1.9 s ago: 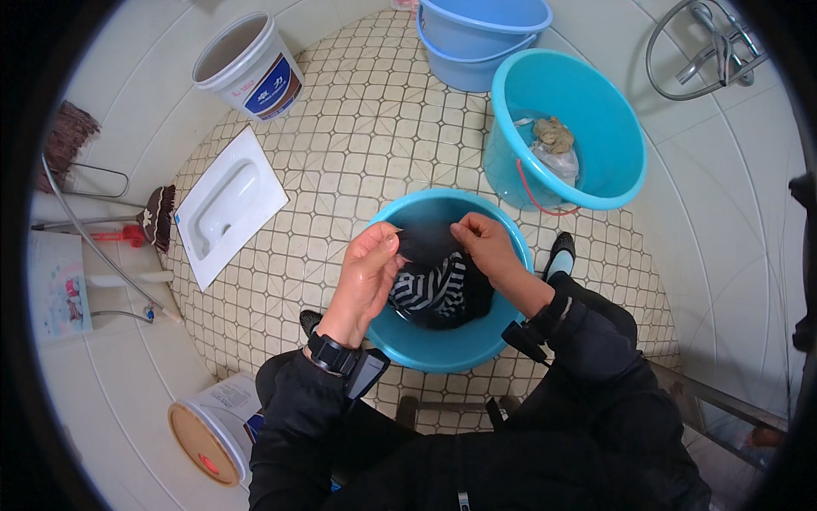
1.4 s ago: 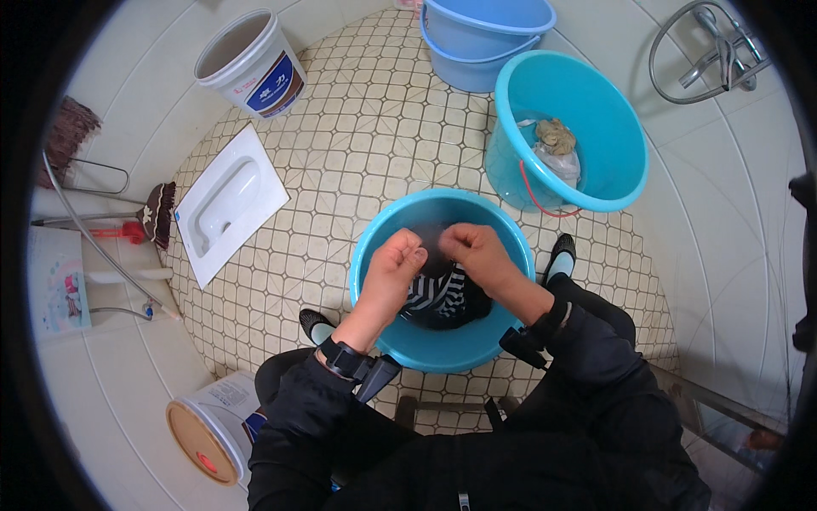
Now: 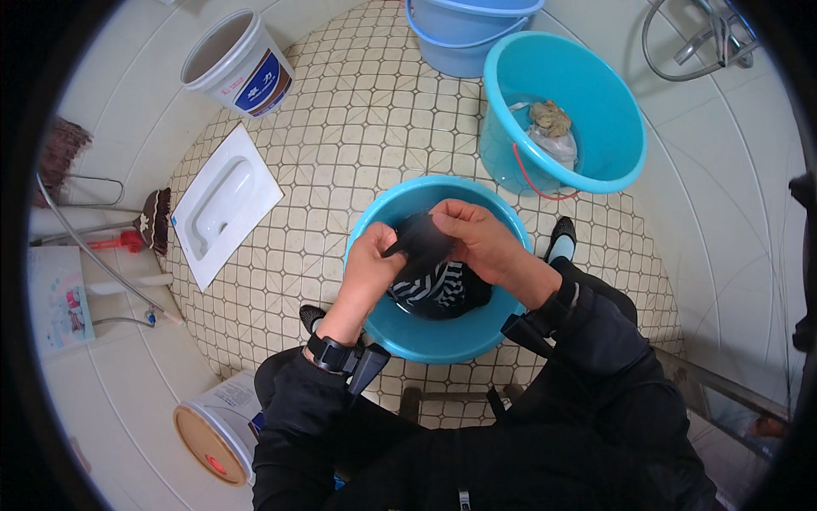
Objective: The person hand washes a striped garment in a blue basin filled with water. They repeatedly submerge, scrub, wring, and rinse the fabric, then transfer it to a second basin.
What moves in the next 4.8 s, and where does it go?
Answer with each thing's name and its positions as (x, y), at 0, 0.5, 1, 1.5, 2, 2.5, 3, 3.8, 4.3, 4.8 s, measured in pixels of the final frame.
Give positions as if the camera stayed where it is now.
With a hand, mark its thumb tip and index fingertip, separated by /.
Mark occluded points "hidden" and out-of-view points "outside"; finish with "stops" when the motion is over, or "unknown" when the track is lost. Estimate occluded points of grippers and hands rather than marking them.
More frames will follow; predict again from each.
black and white striped garment: (433, 271) (434, 272) (419, 265) (399, 271) (391, 277) (388, 289) (404, 275) (413, 276) (402, 282) (418, 287)
left hand: (411, 254)/(396, 249) (393, 249)/(402, 228) (357, 225)/(358, 227) (284, 217)/(299, 209) (265, 226)/(283, 212) (322, 225)/(344, 213) (374, 231)/(387, 214) (352, 238)/(362, 254) (344, 234)/(360, 236) (390, 272)/(393, 265)
right hand: (437, 213)/(433, 223) (440, 233)/(441, 230) (459, 258)/(473, 246) (475, 287)/(474, 277) (435, 275)/(421, 255) (456, 245)/(456, 228) (475, 267)/(473, 230) (444, 238)/(426, 220) (440, 246)/(444, 232) (440, 296)/(445, 284)

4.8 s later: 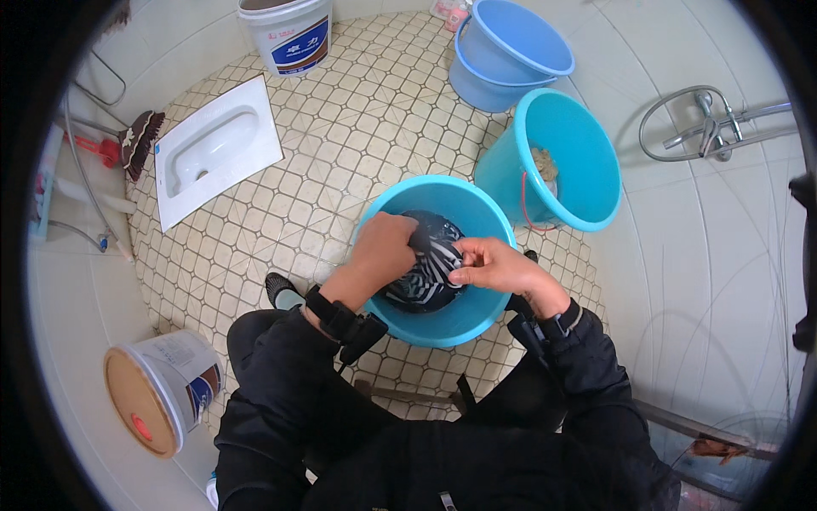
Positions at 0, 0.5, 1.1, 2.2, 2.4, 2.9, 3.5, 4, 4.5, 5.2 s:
black and white striped garment: (429, 264) (417, 262) (442, 245) (424, 258) (427, 260) (427, 254) (447, 253) (433, 254) (432, 245) (432, 246)
left hand: (406, 246)/(410, 240) (388, 250)/(412, 231) (391, 230)/(385, 231) (412, 224)/(407, 223) (427, 228)/(424, 224) (415, 211)/(413, 218) (453, 266)/(450, 217) (436, 203)/(431, 213) (402, 202)/(386, 216) (369, 197)/(357, 211)
right hand: (450, 275)/(454, 267) (431, 258)/(418, 233) (531, 207)/(518, 211) (447, 236)/(444, 237) (445, 251)/(445, 243) (481, 234)/(486, 240) (473, 211)/(468, 229) (424, 263)/(426, 240) (485, 223)/(478, 229) (492, 232)/(485, 231)

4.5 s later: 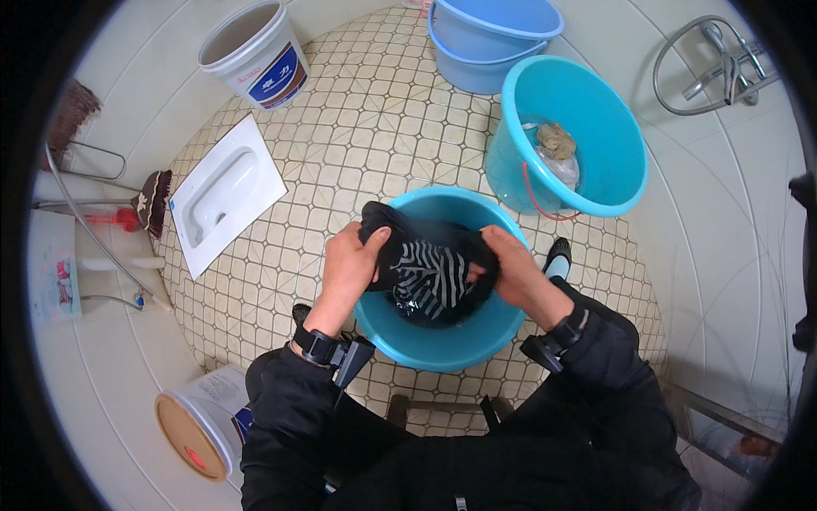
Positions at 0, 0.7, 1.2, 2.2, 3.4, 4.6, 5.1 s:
black and white striped garment: (428, 268) (429, 269) (445, 282) (446, 277) (431, 277) (442, 265) (431, 271)
left hand: (386, 229)/(376, 246) (353, 230)/(347, 246) (440, 278)/(440, 232) (438, 256)/(438, 264) (419, 279)/(417, 267) (378, 227)/(402, 205) (396, 263)/(410, 207)
right hand: (485, 233)/(479, 240) (494, 242)/(487, 241) (487, 256)/(454, 239) (461, 233)/(459, 237) (447, 276)/(438, 255) (494, 210)/(486, 199) (436, 277)/(444, 269)

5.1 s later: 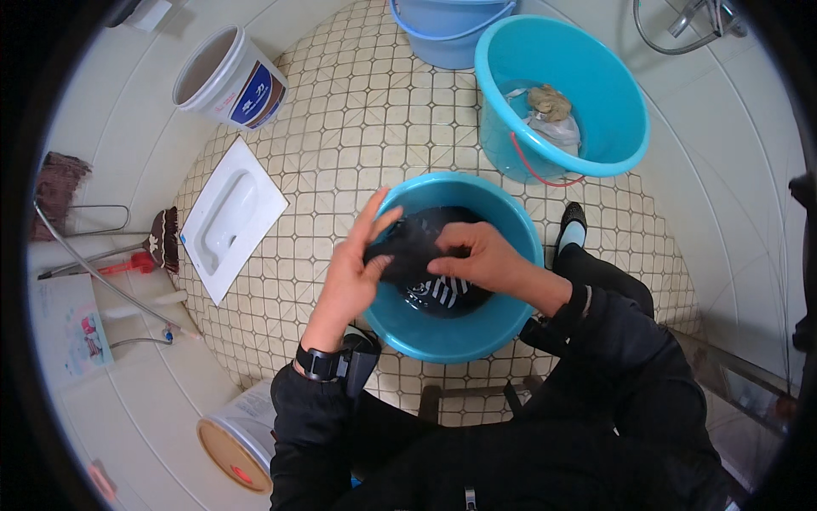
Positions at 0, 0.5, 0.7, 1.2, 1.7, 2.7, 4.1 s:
black and white striped garment: (428, 266) (429, 268) (429, 268) (435, 270) (418, 323) (451, 359) (447, 271)
left hand: (391, 263)/(394, 204) (400, 256)/(405, 242) (405, 261)/(408, 253) (416, 266)/(403, 263) (396, 280)/(417, 231) (442, 282)/(437, 225) (434, 244)/(420, 244)
right hand: (434, 271)/(441, 261) (434, 257)/(438, 243) (432, 257)/(444, 238) (442, 254)/(446, 243) (433, 233)/(446, 235) (475, 308)/(472, 200) (438, 241)/(454, 217)

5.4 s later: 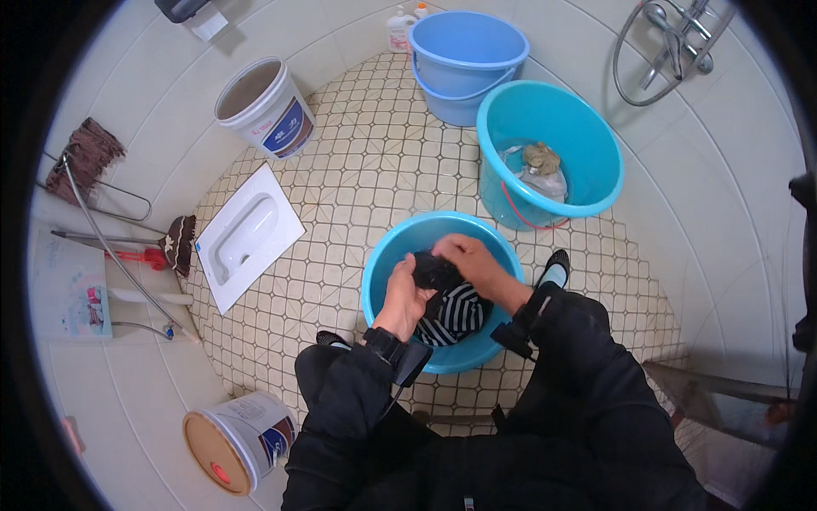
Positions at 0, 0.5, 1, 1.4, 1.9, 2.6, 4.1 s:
black and white striped garment: (446, 300) (450, 308) (464, 277) (444, 294) (456, 272) (445, 315) (436, 287)
left hand: (407, 253)/(422, 254) (410, 249)/(431, 245) (422, 255)/(444, 255) (391, 244)/(414, 247) (392, 241)/(411, 251) (397, 251)/(420, 254) (403, 236)/(403, 234)
right hand: (438, 248)/(435, 252) (410, 246)/(422, 250) (395, 270)/(410, 268) (426, 222)/(421, 243) (390, 288)/(388, 280) (406, 261)/(416, 263) (423, 243)/(417, 226)

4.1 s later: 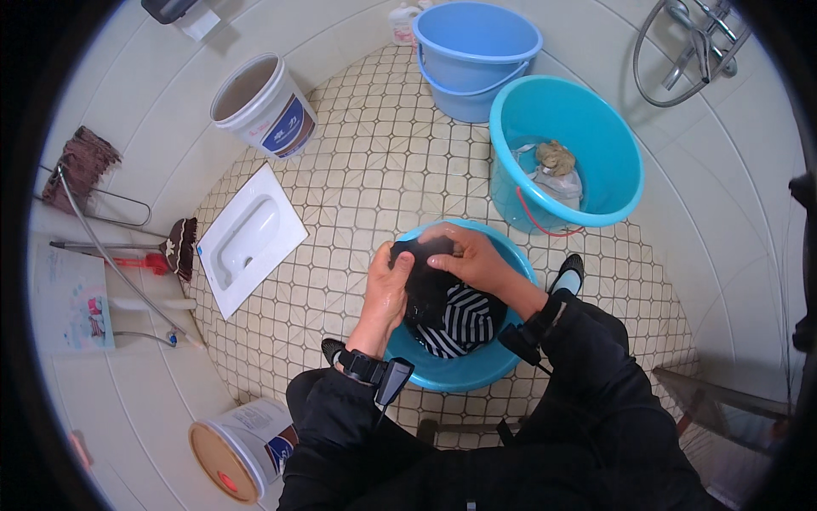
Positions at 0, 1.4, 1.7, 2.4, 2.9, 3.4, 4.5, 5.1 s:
black and white striped garment: (447, 307) (449, 305) (448, 306) (449, 303) (451, 301) (448, 299) (479, 288) (452, 328)
left hand: (411, 251)/(411, 247) (417, 271)/(413, 254) (422, 280)/(419, 265) (425, 288)/(410, 281) (418, 282)/(404, 277) (414, 275)/(402, 256) (416, 268)/(443, 268) (404, 271)/(427, 276)
right hand: (433, 259)/(426, 240) (450, 261)/(445, 252) (451, 276)/(445, 259) (455, 266)/(459, 256) (452, 267)/(457, 256) (452, 266)/(458, 254) (405, 297)/(421, 297) (409, 279)/(433, 281)

